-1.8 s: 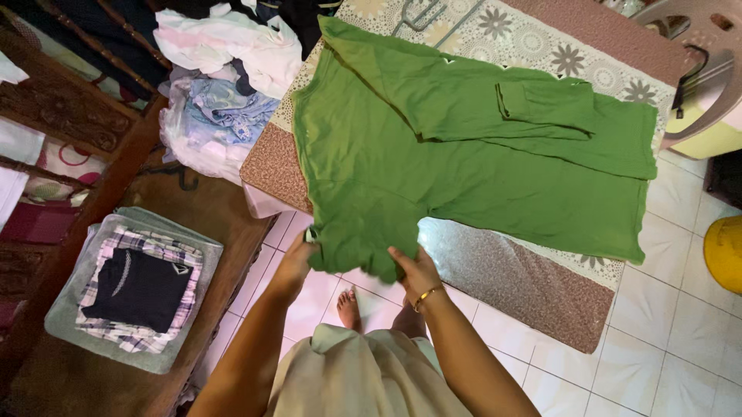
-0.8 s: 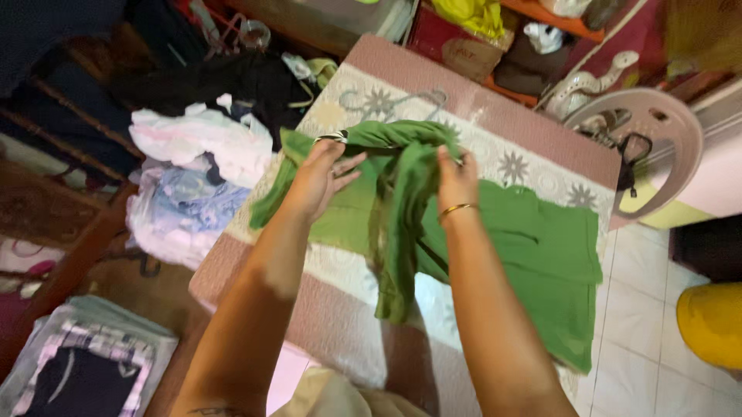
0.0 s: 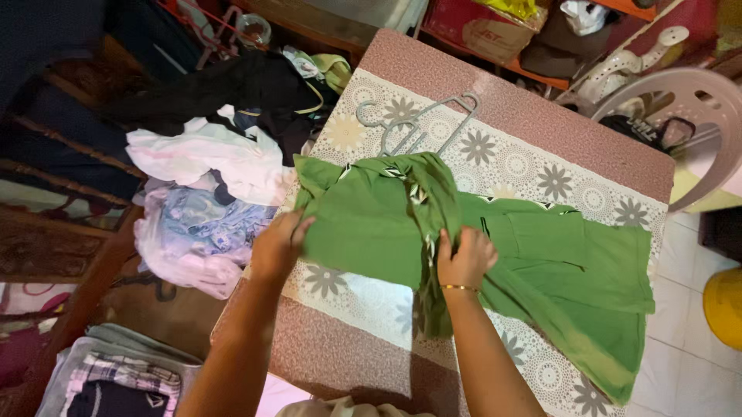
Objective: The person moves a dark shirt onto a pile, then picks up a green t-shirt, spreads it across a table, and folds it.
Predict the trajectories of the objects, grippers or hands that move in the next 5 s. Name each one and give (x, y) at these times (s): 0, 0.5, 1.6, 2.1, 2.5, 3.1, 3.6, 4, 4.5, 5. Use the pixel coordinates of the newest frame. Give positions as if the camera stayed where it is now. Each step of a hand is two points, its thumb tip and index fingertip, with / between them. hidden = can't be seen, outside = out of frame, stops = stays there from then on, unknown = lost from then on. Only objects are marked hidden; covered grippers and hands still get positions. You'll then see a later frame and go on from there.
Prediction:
green long-sleeved shirt: (461, 226) (463, 226) (432, 277) (434, 275) (442, 278) (446, 280) (446, 293) (462, 313) stops
left hand: (310, 221)/(303, 211) (328, 244)/(333, 218) (380, 309)/(395, 291) (454, 306)/(462, 282) (451, 281)/(454, 265) (512, 346)/(528, 327) (493, 352)/(528, 332) (506, 385)/(531, 358) (527, 352)/(534, 319) (527, 354)/(534, 318)
right hand: (443, 234)/(460, 231) (439, 252)/(456, 238) (517, 375)/(530, 360) (610, 380)/(606, 369) (642, 305)/(646, 304) (590, 316)/(630, 307) (632, 356)/(631, 349) (624, 399)/(641, 396) (637, 386)/(632, 388) (557, 374)/(565, 344)

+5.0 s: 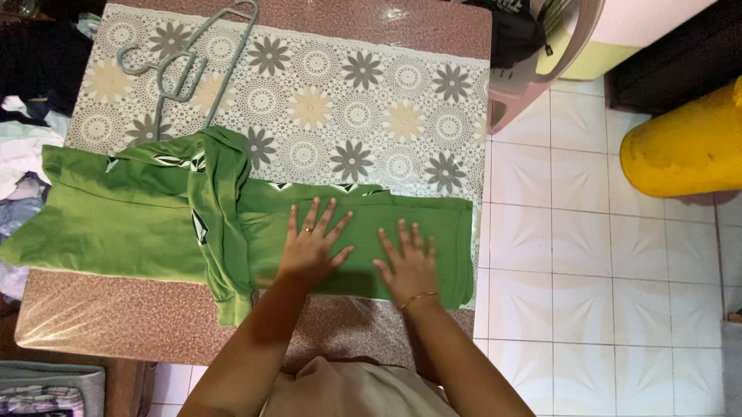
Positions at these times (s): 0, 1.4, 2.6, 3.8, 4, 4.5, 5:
green long-sleeved shirt: (257, 229) (219, 210) (242, 218) (221, 197) (249, 212) (226, 217) (233, 205)
left hand: (351, 249)/(350, 212) (115, 79)/(127, 62) (185, 154)/(175, 141) (184, 197)/(202, 184) (197, 233)/(217, 220) (113, 211)/(84, 179) (94, 184)/(87, 169)
right hand: (379, 258)/(387, 227) (282, 204)/(272, 189) (291, 205)/(292, 170) (356, 144)/(357, 150) (353, 227)/(360, 217) (248, 225)/(246, 212) (197, 227)/(188, 213)

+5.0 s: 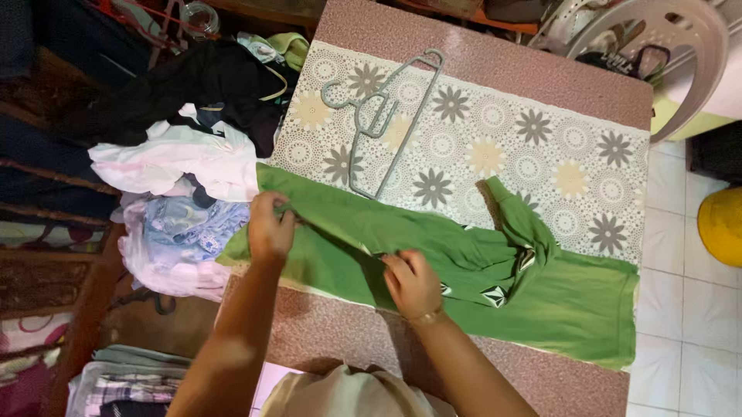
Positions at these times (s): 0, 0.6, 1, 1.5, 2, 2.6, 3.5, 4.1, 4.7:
green long-sleeved shirt: (423, 257) (410, 254) (415, 256) (423, 271) (409, 273) (429, 284) (438, 281) (442, 284) (428, 282)
left hand: (287, 215)/(285, 201) (299, 234)/(307, 231) (345, 263)/(353, 239) (403, 279)/(405, 274) (454, 266)/(455, 251) (447, 247)/(439, 226) (464, 304)/(465, 291) (441, 326)/(454, 315) (497, 299)/(491, 290)
right hand: (389, 273)/(387, 261) (437, 249)/(442, 240) (503, 268)/(537, 260) (584, 313)/(620, 310) (592, 315)/(621, 316) (644, 326)/(645, 321) (680, 331)/(688, 331) (663, 329)/(666, 321) (625, 347)/(641, 312)

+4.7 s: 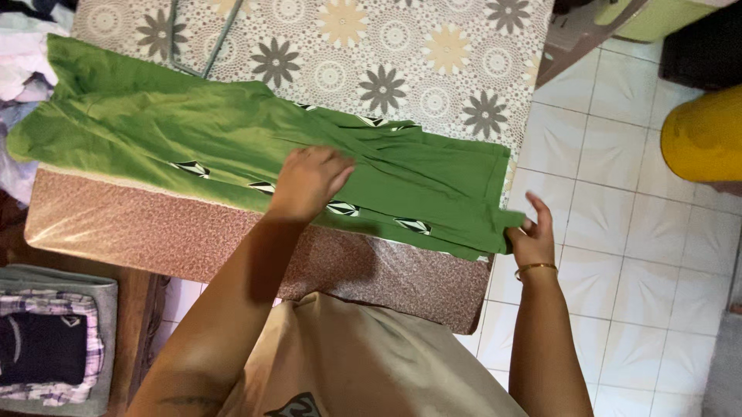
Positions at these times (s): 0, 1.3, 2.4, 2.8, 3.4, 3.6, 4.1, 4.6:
left hand: (349, 173)/(347, 166) (372, 137)/(371, 139) (328, 198)/(333, 188) (325, 197)/(323, 190) (309, 188)/(316, 180) (305, 188)/(314, 177) (313, 182)/(313, 174) (297, 203)/(308, 193)
right hand: (510, 232)/(532, 195) (522, 219)/(556, 197) (422, 225)/(428, 216) (423, 221)/(426, 217) (429, 234)/(430, 231) (430, 234)/(434, 231) (429, 230)/(432, 226) (432, 236)/(435, 229)

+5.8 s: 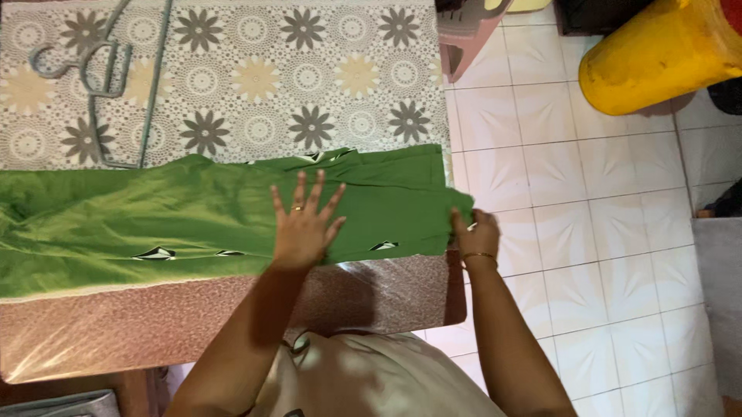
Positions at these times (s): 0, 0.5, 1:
left hand: (348, 225)/(341, 184) (357, 227)/(353, 188) (279, 179)/(299, 178)
right hand: (457, 211)/(475, 211) (460, 209)/(462, 209) (338, 210)/(349, 195)

